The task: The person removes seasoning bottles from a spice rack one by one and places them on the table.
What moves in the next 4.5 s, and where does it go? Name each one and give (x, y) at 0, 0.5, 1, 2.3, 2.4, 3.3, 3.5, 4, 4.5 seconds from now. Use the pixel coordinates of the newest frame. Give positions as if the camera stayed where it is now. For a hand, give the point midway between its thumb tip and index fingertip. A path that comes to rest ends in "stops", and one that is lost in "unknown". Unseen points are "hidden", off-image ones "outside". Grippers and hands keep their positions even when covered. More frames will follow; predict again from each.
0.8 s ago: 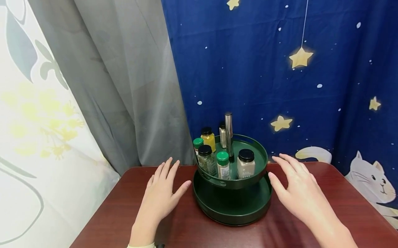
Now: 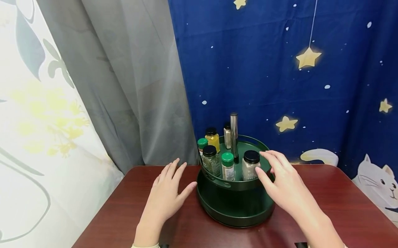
black-capped jar of pale seasoning: (251, 165) (251, 165) (250, 166) (254, 163) (256, 161) (263, 194) (261, 209) (274, 233) (287, 242)
right hand: (255, 161) (244, 153) (243, 155) (250, 148) (252, 147) (257, 184) (254, 200) (264, 227) (278, 246)

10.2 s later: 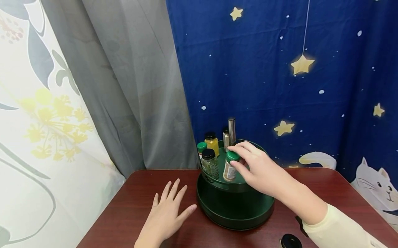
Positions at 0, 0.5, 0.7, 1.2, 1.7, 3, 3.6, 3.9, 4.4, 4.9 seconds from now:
green-capped bottle of beige seasoning: (231, 167) (236, 177) (237, 189) (245, 224) (257, 239) stops
right hand: (226, 157) (232, 169) (232, 182) (236, 217) (248, 239) (252, 244) (252, 243) (252, 244) (252, 237) (252, 213)

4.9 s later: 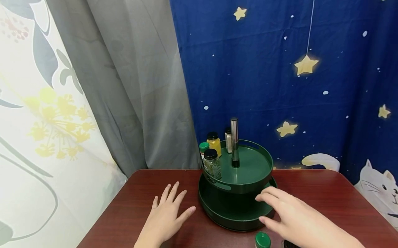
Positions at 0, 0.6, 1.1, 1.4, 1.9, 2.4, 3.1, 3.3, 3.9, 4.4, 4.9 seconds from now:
black-capped jar of green herbs: (212, 165) (212, 165) (212, 165) (212, 165) (212, 165) (211, 165) (213, 162) (214, 161) (215, 170) (218, 181) (226, 200)
right hand: (254, 214) (231, 175) (212, 157) (204, 155) (203, 155) (202, 155) (206, 152) (207, 150) (210, 161) (213, 172) (219, 189)

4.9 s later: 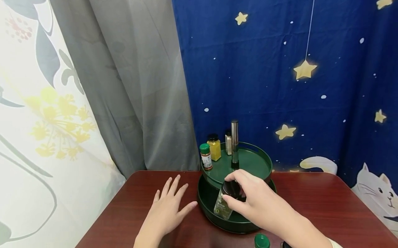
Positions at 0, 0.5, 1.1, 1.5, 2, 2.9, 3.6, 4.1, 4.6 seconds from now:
black-capped jar of green herbs: (226, 200) (232, 215) (236, 229) (236, 233) (235, 238) (235, 241) (236, 241) (236, 245) (236, 245)
right hand: (220, 190) (225, 204) (226, 221) (226, 231) (226, 239) (225, 245) (227, 243) (230, 230) (225, 181)

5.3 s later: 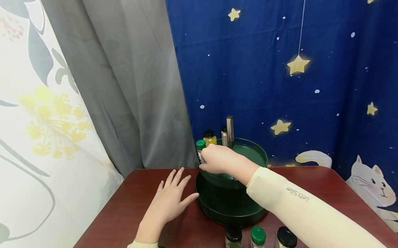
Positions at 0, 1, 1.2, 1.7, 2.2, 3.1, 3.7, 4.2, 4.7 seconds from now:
green-capped bottle of red spice: (201, 152) (201, 152) (201, 152) (201, 152) (201, 152) (201, 152) (246, 165) (245, 163) (244, 156)
right hand: (201, 170) (215, 181) (224, 183) (255, 175) (257, 166) (247, 153) (242, 162) (242, 159) (243, 149)

